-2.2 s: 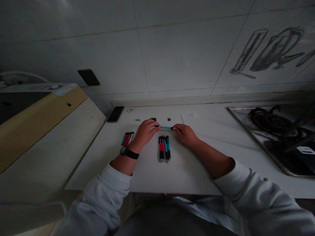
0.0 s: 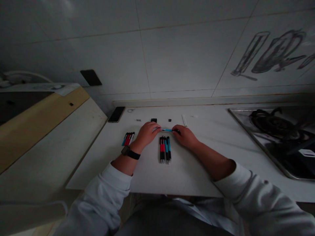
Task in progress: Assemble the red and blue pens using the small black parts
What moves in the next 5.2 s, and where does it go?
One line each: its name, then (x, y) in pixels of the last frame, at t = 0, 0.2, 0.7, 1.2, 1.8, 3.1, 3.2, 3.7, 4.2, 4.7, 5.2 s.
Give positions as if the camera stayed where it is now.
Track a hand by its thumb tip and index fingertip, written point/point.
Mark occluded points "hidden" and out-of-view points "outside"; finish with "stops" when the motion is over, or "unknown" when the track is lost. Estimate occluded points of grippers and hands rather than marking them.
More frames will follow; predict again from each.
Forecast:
blue pen barrel with black clicker: (165, 130) (165, 129) (164, 129) (158, 128) (146, 125) (133, 139) stops
black pen grip section: (176, 130) (176, 130) (177, 131) (178, 131) (179, 131) (178, 131) (178, 131) (180, 129) (169, 132) (165, 133) (162, 132)
thin white ink refill: hidden hidden hidden (169, 128) (170, 129) (169, 130) (169, 130) (172, 125) (177, 126) (178, 125) (188, 115)
left hand: (161, 129)/(161, 129) (161, 130)/(162, 129) (160, 128)/(162, 126) (155, 127)/(156, 124) (144, 121)/(145, 119) (136, 134)/(137, 134) (136, 134)/(137, 134) (144, 125)/(144, 125) (172, 134)/(171, 129) (168, 134)/(170, 132) (166, 132)/(166, 133)
right hand: (174, 133)/(173, 132) (173, 132)/(172, 131) (173, 132)/(172, 133) (176, 132)/(175, 132) (176, 132)/(175, 133) (176, 133)/(175, 133) (176, 132)/(174, 133) (174, 128)/(174, 129) (173, 129)/(175, 129) (176, 126)/(178, 127) (186, 118)/(186, 117)

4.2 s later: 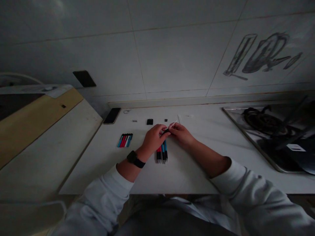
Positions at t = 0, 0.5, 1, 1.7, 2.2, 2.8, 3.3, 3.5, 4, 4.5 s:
black pen grip section: (165, 132) (161, 133) (158, 132) (159, 133) (159, 133) (159, 133) (159, 132) (159, 131) (155, 129) (155, 128)
thin white ink refill: (172, 125) (173, 125) (183, 115) (182, 120) stops
small pen spring: hidden hidden hidden hidden hidden hidden hidden (164, 129) (170, 120) (169, 120)
left hand: (168, 134)/(167, 129) (164, 134)/(166, 131) (162, 132)/(162, 133) (162, 133)/(162, 133) (162, 133)/(163, 134) (162, 133)/(163, 134) (162, 132)/(162, 133) (162, 132)/(163, 131) (159, 129)/(158, 128) (159, 129)/(158, 128)
right hand: (169, 128)/(171, 129) (172, 125)/(174, 126) (181, 118)/(181, 117) (185, 121)/(184, 119) (184, 122)/(182, 121) (183, 122)/(180, 121) (165, 131)/(165, 132) (165, 129)/(166, 130) (172, 118)/(171, 118) (170, 122)/(171, 120)

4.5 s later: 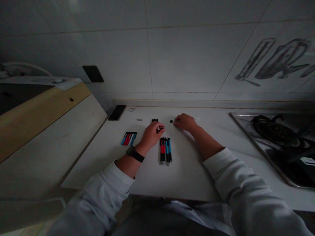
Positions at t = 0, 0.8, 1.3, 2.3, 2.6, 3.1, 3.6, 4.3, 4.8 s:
black pen grip section: (160, 128) (160, 129) (155, 125) (156, 126) (156, 127) (157, 127) (157, 127) (162, 131) (166, 129)
left hand: (164, 130)/(164, 129) (164, 130)/(164, 128) (159, 125)/(159, 122) (160, 127)/(160, 124) (161, 127)/(161, 124) (162, 128)/(161, 125) (162, 128)/(162, 125) (167, 134)/(167, 128) (168, 132)/(167, 128)
right hand: (175, 123)/(176, 121) (174, 122)/(174, 121) (166, 127)/(166, 126) (204, 110)/(203, 109) (202, 119)/(201, 118) (201, 120)/(200, 120) (201, 121)/(200, 119) (173, 128)/(173, 132) (171, 128)/(171, 134)

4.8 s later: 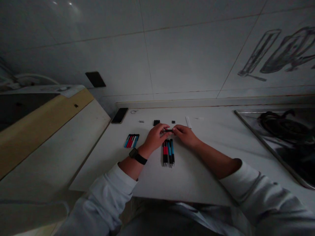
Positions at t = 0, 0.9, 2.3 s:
left hand: (170, 133)/(169, 129) (164, 127)/(162, 133) (143, 122)/(143, 123)
right hand: (172, 129)/(173, 135) (174, 128)/(174, 130) (174, 129)/(174, 128)

